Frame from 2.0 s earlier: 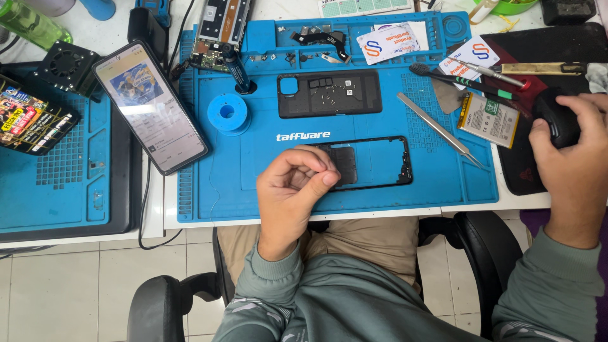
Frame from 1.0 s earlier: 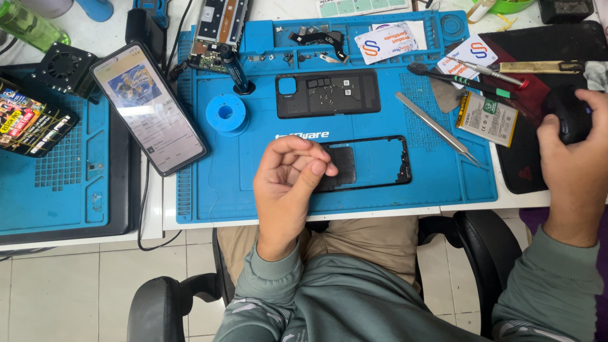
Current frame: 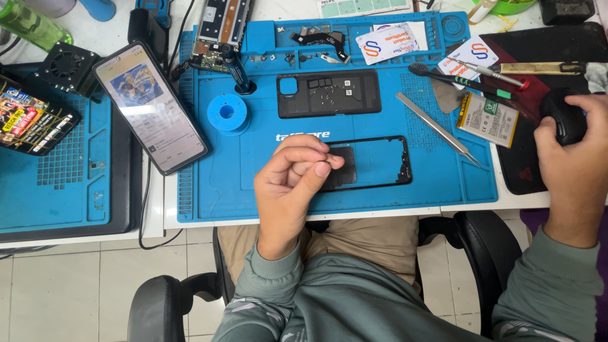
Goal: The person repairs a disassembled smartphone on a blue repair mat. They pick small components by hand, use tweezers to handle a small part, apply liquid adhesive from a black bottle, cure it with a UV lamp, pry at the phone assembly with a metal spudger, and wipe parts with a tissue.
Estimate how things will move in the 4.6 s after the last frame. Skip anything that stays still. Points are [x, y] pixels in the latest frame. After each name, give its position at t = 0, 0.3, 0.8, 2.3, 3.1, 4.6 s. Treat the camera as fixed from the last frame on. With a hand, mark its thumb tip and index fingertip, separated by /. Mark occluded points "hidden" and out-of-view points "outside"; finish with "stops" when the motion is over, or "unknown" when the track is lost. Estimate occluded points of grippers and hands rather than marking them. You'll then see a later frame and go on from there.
left hand: [325, 166]/[323, 160] [319, 164]/[318, 159] [312, 162]/[315, 159] [309, 159]/[314, 170] [314, 157]/[318, 166] [308, 149]/[317, 161]
right hand: [552, 136]/[568, 119] [549, 136]/[565, 119] [553, 135]/[569, 116] [555, 133]/[572, 114] [555, 134]/[570, 115] [351, 257]/[338, 247]

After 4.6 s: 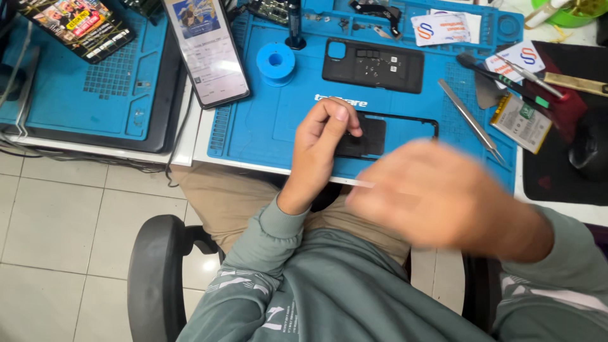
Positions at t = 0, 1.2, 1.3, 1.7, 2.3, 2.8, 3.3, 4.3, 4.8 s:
metal tweezers: [471, 122] [471, 122] [471, 122] [469, 120] [549, 136] [490, 184] [489, 210] [465, 119] [461, 126]
tiny dark phone component: hidden [433, 146] [436, 148] [394, 123] [391, 116] [400, 130] [400, 150] hidden hidden
left hand: [346, 111]/[350, 127] [423, 151]/[421, 143] [424, 149]/[421, 144] [391, 128]/[384, 128] [384, 121]/[376, 119] [392, 138]/[385, 133] [392, 152]/[385, 148] [373, 118]/[374, 118] [279, 66]/[276, 64]
right hand: [373, 209]/[364, 197] [438, 142]/[449, 133] [439, 141]/[452, 131] [463, 152]/[475, 120] [506, 138]/[534, 130] [453, 177]/[495, 166] [445, 197]/[494, 192] [464, 145]/[468, 116] [487, 340]/[457, 331]

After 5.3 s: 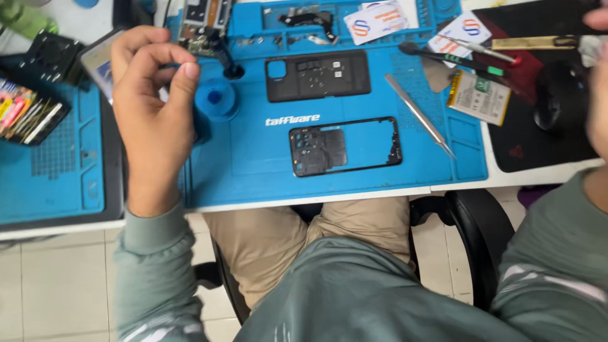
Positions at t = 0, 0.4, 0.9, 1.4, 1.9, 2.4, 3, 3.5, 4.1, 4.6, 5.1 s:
metal tweezers: [421, 116] [421, 116] [421, 116] [421, 116] [421, 116] [421, 116] [421, 116] [421, 116] [417, 110] [363, 142] [365, 170]
black adhesive bottle: [224, 56] [224, 56] [228, 39] [349, 121] [331, 141] [325, 148] [263, 47] [147, 69] [262, 66] [285, 84] [342, 101]
left hand: [195, 67]/[188, 66] [230, 67]/[223, 66] [254, 75]/[250, 70] [338, 159]/[353, 139] [335, 175]/[338, 172] [319, 182]/[322, 179] [280, 93]/[274, 86] [193, 118]/[183, 114] [296, 104]/[289, 106] [294, 123]/[299, 122] [348, 143]/[347, 144]
right hand: [583, 66]/[578, 44] [560, 95]/[566, 78] [425, 116]/[432, 92] [376, 115]/[393, 119] [356, 140]/[365, 130] [362, 139]/[359, 131] [378, 71]/[381, 32] [550, 89]/[566, 70] [422, 130]/[424, 100] [385, 173]/[373, 157] [374, 197]/[351, 166]

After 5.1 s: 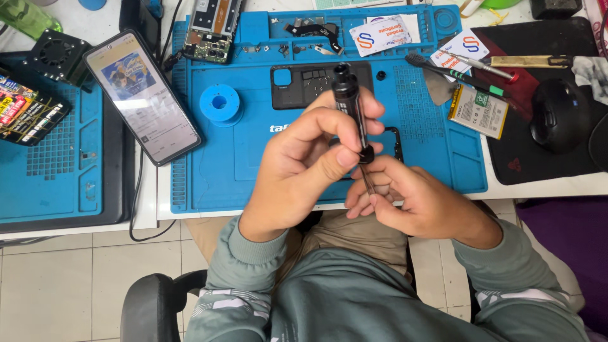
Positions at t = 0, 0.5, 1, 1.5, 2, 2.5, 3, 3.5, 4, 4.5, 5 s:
metal tweezers: [368, 181] [368, 187] [366, 193] hidden hidden hidden hidden hidden hidden hidden hidden
black adhesive bottle: [352, 112] [364, 117] [368, 122] [369, 126] [369, 128] [372, 128] [374, 130] [373, 131] stops
left hand: [355, 153]/[353, 154] [364, 162]/[363, 165] [367, 168]/[366, 174] [370, 175]/[366, 182] [369, 179]/[367, 185] [371, 181]/[369, 187] [373, 185]/[369, 191] [371, 185]/[367, 192] [373, 188]/[368, 194] [374, 192]/[368, 195] [374, 194]/[369, 198]
right hand: [374, 207]/[352, 176] [369, 200]/[352, 161] [370, 203]/[352, 165] [371, 204]/[353, 171] [371, 207]/[354, 178] [371, 205]/[356, 179] [372, 208]/[357, 183] [372, 208]/[359, 181] [372, 209]/[359, 182] [373, 209]/[361, 183] [373, 211]/[363, 185]

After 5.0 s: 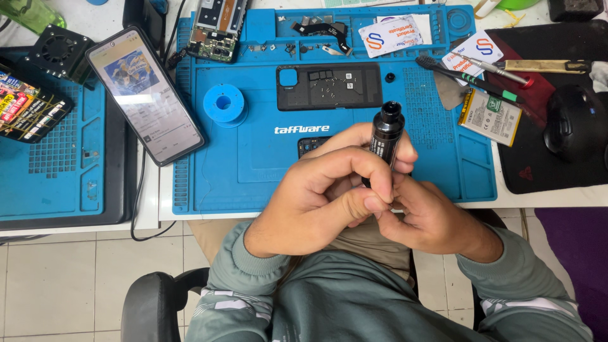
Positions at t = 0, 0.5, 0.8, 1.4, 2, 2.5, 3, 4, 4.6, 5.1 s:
metal tweezers: hidden hidden [397, 211] [398, 211] [385, 202] [482, 31] [442, 55] [443, 47] [462, 45] [466, 53]
black adhesive bottle: [385, 142] [385, 142] [387, 143] [387, 145] [339, 133] [330, 112] [332, 111] [332, 106] [284, 79] [251, 60]
left hand: [383, 203]/[377, 206] [382, 203]/[377, 206] [384, 203]/[377, 206] [383, 205]/[378, 209] [354, 188]/[351, 189] [338, 157]/[330, 155] [339, 150]/[332, 149] [343, 147]/[336, 145] [265, 79]/[264, 76] [248, 91]/[251, 86]
right hand: [378, 215]/[368, 189] [380, 215]/[367, 186] [381, 217]/[369, 188] [383, 219]/[369, 191] [405, 228]/[381, 209] [491, 46]/[478, 37] [446, 62]/[423, 35] [451, 55]/[443, 30] [467, 65]/[454, 54] [451, 68]/[457, 50]

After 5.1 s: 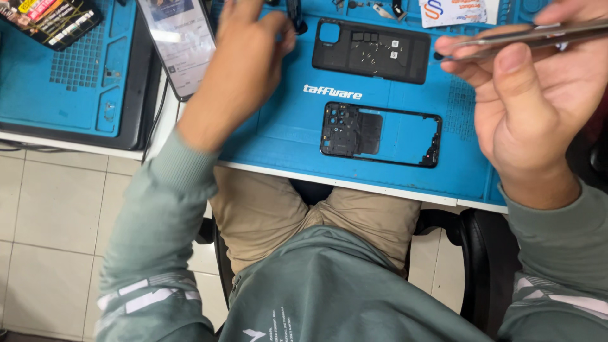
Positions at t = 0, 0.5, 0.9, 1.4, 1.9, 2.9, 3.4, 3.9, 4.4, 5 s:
metal tweezers: [541, 36] [537, 138] [508, 181] [494, 222] [492, 226] [491, 225] [484, 217] [495, 222] [495, 223] [488, 160]
tiny dark phone component: hidden [396, 122] [392, 137] [389, 139] [391, 141] [390, 143] [390, 142] [393, 144] [394, 146] [393, 132]
left hand: [284, 39]/[288, 34] [389, 118]/[385, 116] [377, 140]/[372, 137] [373, 138]/[369, 139] [374, 140]/[371, 141] [374, 142]/[370, 143] [375, 142]/[371, 143] [377, 142]/[373, 143] [378, 144]/[373, 145] [383, 139]/[375, 136]
right hand: [518, 51]/[531, 31] [502, 143]/[528, 112] [460, 178]/[480, 140] [476, 205]/[445, 175] [476, 206]/[436, 176] [443, 217]/[459, 192] [431, 209]/[454, 179] [441, 207]/[459, 181] [445, 201]/[459, 174] [423, 162]/[457, 141]

